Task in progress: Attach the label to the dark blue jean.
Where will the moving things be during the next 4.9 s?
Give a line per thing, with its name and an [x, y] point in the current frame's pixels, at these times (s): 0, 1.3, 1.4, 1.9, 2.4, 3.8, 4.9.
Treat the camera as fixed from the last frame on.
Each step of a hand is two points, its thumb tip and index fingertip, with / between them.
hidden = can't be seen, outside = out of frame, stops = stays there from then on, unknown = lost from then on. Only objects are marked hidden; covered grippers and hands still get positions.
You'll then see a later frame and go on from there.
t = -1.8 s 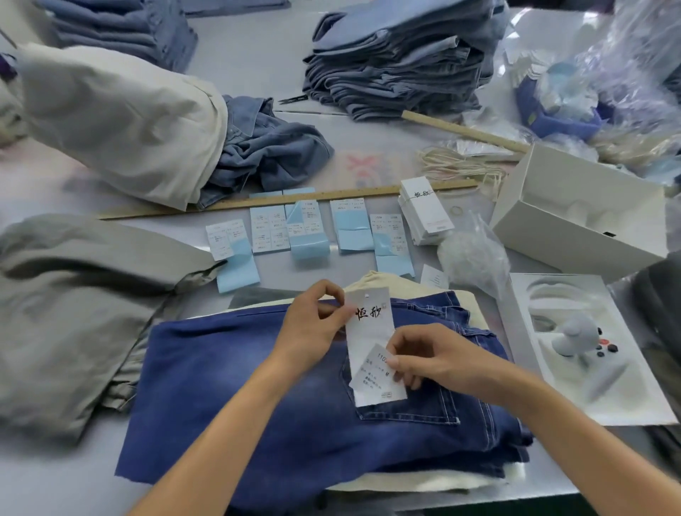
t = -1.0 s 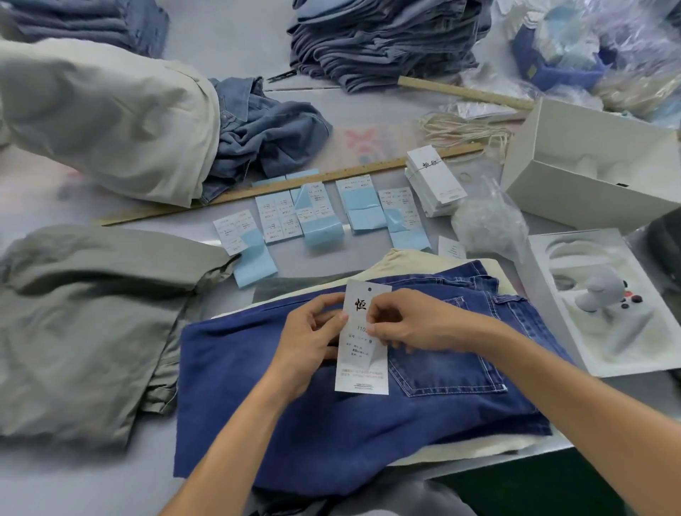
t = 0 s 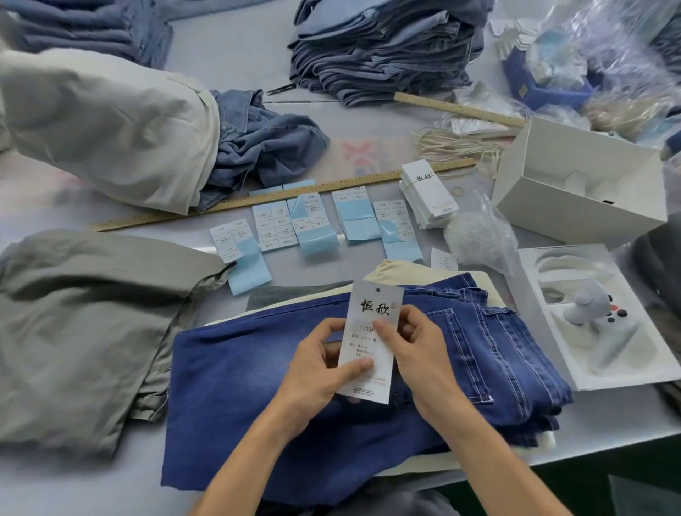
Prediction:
white hang tag: [369, 343] [357, 347] [362, 349] [362, 363] [356, 377] [469, 362] [477, 367]
small white size sticker: [365, 343] [356, 349] [361, 351] [362, 363] [352, 375] hidden [468, 366]
white tag string fastener: hidden [403, 353] [403, 354] [402, 356] hidden [505, 366] [500, 321]
dark blue jeans: [356, 383] [356, 383] [356, 383] [356, 383] [356, 383] [356, 367] [376, 355]
left hand: [374, 358]/[358, 328] [363, 306]/[357, 297] [371, 309]/[370, 303] [370, 320]/[377, 302] [365, 323]/[358, 311] [501, 306]/[489, 303] [495, 307]/[499, 303]
right hand: [373, 323]/[378, 317] [386, 305]/[386, 305] [380, 306]/[382, 305] [373, 308]/[373, 312] [363, 324]/[369, 321] [498, 323]/[504, 327] [501, 305]/[497, 299]

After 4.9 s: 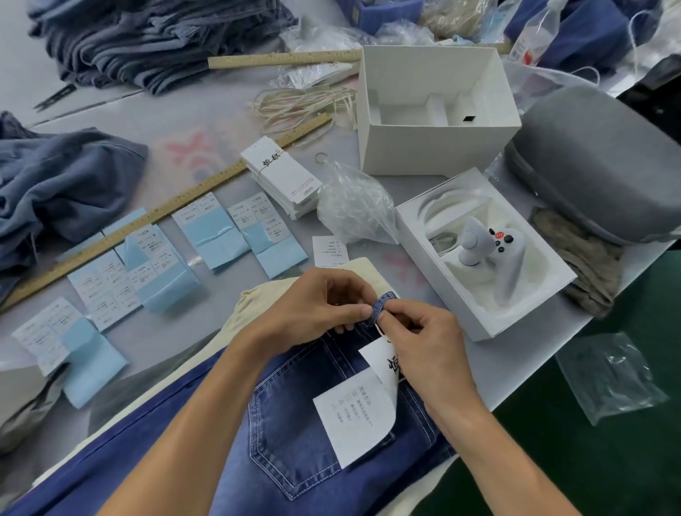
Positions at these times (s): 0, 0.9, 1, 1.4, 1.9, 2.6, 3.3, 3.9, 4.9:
white hang tag: [367, 402] [306, 402] [302, 363] [297, 331] [303, 339] [305, 342] [307, 345] [307, 347] [317, 343]
small white size sticker: [356, 406] [304, 404] [298, 364] [298, 329] hidden hidden hidden hidden hidden
white tag string fastener: [380, 328] [372, 321] [360, 302] [358, 301] [361, 311] [364, 313] [354, 307] [354, 309] [360, 306]
dark blue jeans: [245, 447] [233, 451] [227, 454] stops
left hand: [372, 310]/[375, 303] [360, 282]/[353, 280] [357, 276]/[350, 274] [354, 277]/[352, 271] [360, 288]/[356, 284] [355, 295]/[360, 287] [351, 291]/[351, 282] [342, 288]/[338, 277] [348, 294]/[349, 299]
right hand: [375, 309]/[367, 305] [354, 352]/[354, 343] [355, 322]/[359, 324] [362, 315]/[358, 301] [366, 311]/[356, 304] [374, 311]/[364, 307] [358, 293]/[353, 295] [360, 295]/[355, 294] [366, 297]/[366, 291]

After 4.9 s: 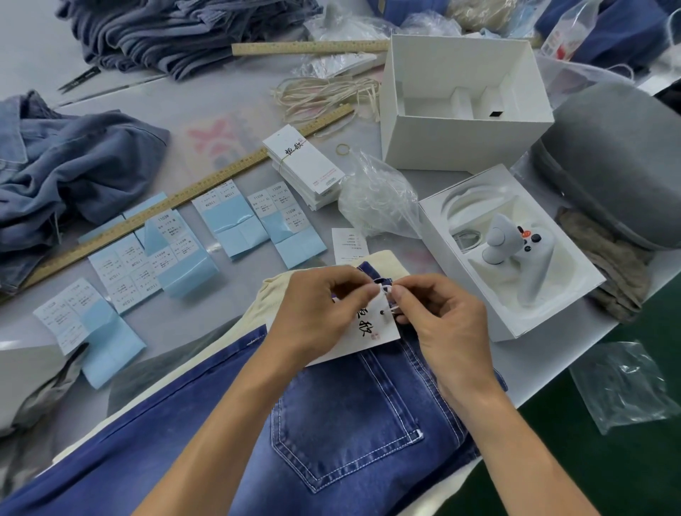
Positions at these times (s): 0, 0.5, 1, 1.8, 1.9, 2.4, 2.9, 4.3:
white hang tag: [343, 334] [342, 339] [340, 338] [341, 337] [341, 337] [340, 339] [336, 343] [405, 271]
white tag string fastener: [388, 298] [390, 295] [385, 297] [383, 298] [383, 297] [379, 304] [385, 319] [477, 334]
dark blue jeans: [255, 436] [255, 436] [255, 436] [255, 436] [255, 436] [255, 436] [255, 436] [279, 442]
left hand: [375, 286]/[377, 290] [386, 286]/[385, 295] [382, 285]/[382, 292] [377, 284]/[379, 293] [377, 283]/[377, 291] [372, 296]/[377, 302] [380, 321]/[376, 327] outside
right hand: [394, 290]/[396, 283] [400, 284]/[400, 281] [394, 292]/[384, 280] [390, 298]/[388, 297] [389, 298]/[387, 297] [385, 310]/[384, 304] [387, 322]/[389, 320] [414, 340]/[418, 289]

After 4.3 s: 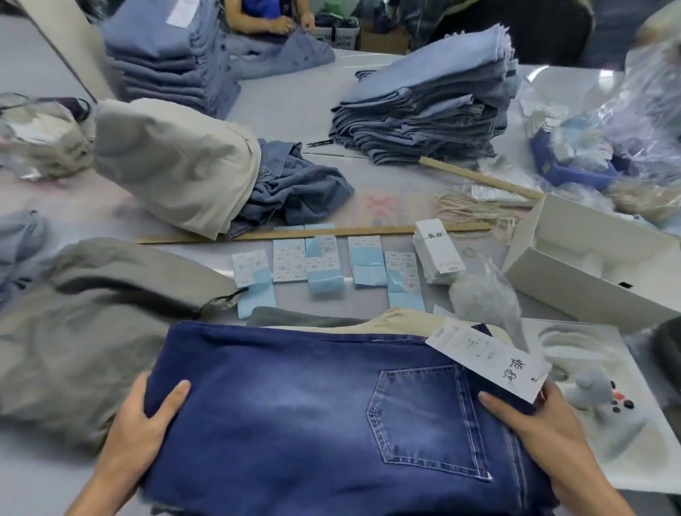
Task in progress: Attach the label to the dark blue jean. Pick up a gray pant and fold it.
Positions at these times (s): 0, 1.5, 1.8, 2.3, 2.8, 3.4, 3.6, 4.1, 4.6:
white hang tag: [490, 359] [506, 344] [483, 359] [474, 351] [474, 351] hidden hidden hidden hidden
small white size sticker: [484, 354] [502, 341] [480, 356] [472, 348] [472, 348] hidden hidden hidden hidden
white tag string fastener: [543, 393] [582, 386] [555, 391] [511, 398] hidden hidden hidden hidden hidden
dark blue jeans: [340, 420] [371, 412] [353, 422] [354, 409] [354, 409] hidden hidden hidden hidden
cream pants: [179, 165] [179, 165] [179, 165] [179, 165] [179, 165] [179, 165] [178, 166] [147, 159] [155, 171]
left hand: [186, 386]/[177, 382] [198, 380]/[200, 372] [207, 406]/[191, 410] [322, 409]/[313, 374] [246, 321]/[249, 306] [143, 299]/[137, 293] [148, 304]/[138, 293] [144, 306]/[124, 287] [100, 274]/[104, 262]
right hand: [480, 405]/[499, 369] [530, 403]/[544, 366] [481, 406]/[499, 378] [388, 430]/[360, 419] [340, 360]/[327, 359] [225, 202]/[231, 199] [219, 182]/[239, 193] [207, 175]/[213, 179] [200, 189]/[205, 196]

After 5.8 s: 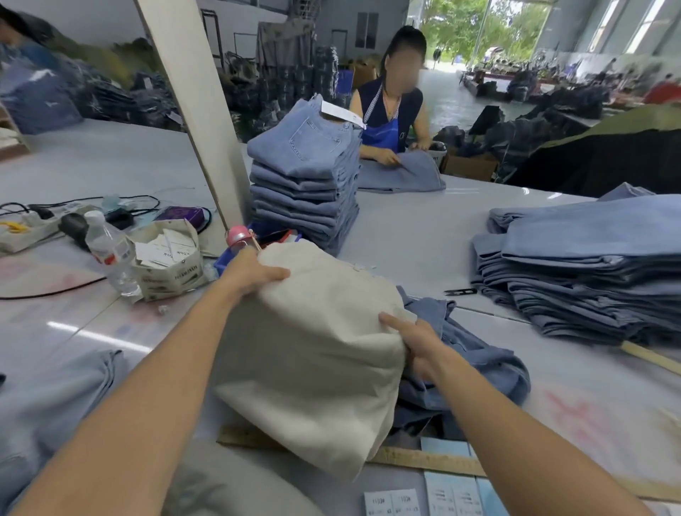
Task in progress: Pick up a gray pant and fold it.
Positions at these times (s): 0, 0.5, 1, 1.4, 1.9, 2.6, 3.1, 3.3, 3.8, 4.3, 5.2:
gray pants: [229, 484] [229, 484] [229, 484] [229, 484] [229, 484] [229, 484] outside outside outside outside outside
cream pants: [314, 351] [322, 353] [319, 352] [322, 343] [300, 351] [282, 355] stops
left hand: [290, 272]/[265, 264] [296, 267]/[277, 253] [283, 301]/[290, 289] [273, 315]/[274, 297] [262, 276]/[260, 243] [377, 395]/[387, 361] outside/[144, 510] outside outside outside outside
right hand: [379, 314]/[387, 318] [382, 292]/[400, 299] [363, 271]/[378, 281] [365, 280]/[366, 269] [441, 351]/[449, 347] [416, 374]/[420, 349] outside outside outside outside outside

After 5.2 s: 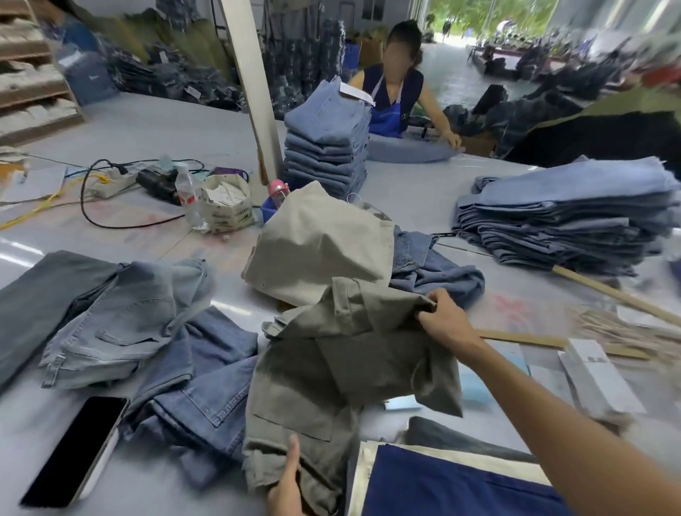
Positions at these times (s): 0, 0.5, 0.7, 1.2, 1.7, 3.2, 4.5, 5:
gray pants: [340, 367] [352, 341] [359, 353] [353, 364] [378, 350] [477, 329] [666, 363] [645, 329]
left hand: [297, 441]/[277, 453] [311, 363]/[307, 356] [333, 353]/[337, 356] [331, 379]/[334, 364] [305, 344]/[308, 341] [591, 218]/[561, 107] [615, 250]/[573, 206] [570, 214]/[593, 99]
right hand: [421, 318]/[424, 309] [417, 285]/[403, 291] [401, 298]/[386, 311] [399, 324]/[406, 308] [481, 304]/[473, 302] [539, 217]/[588, 153] outside outside

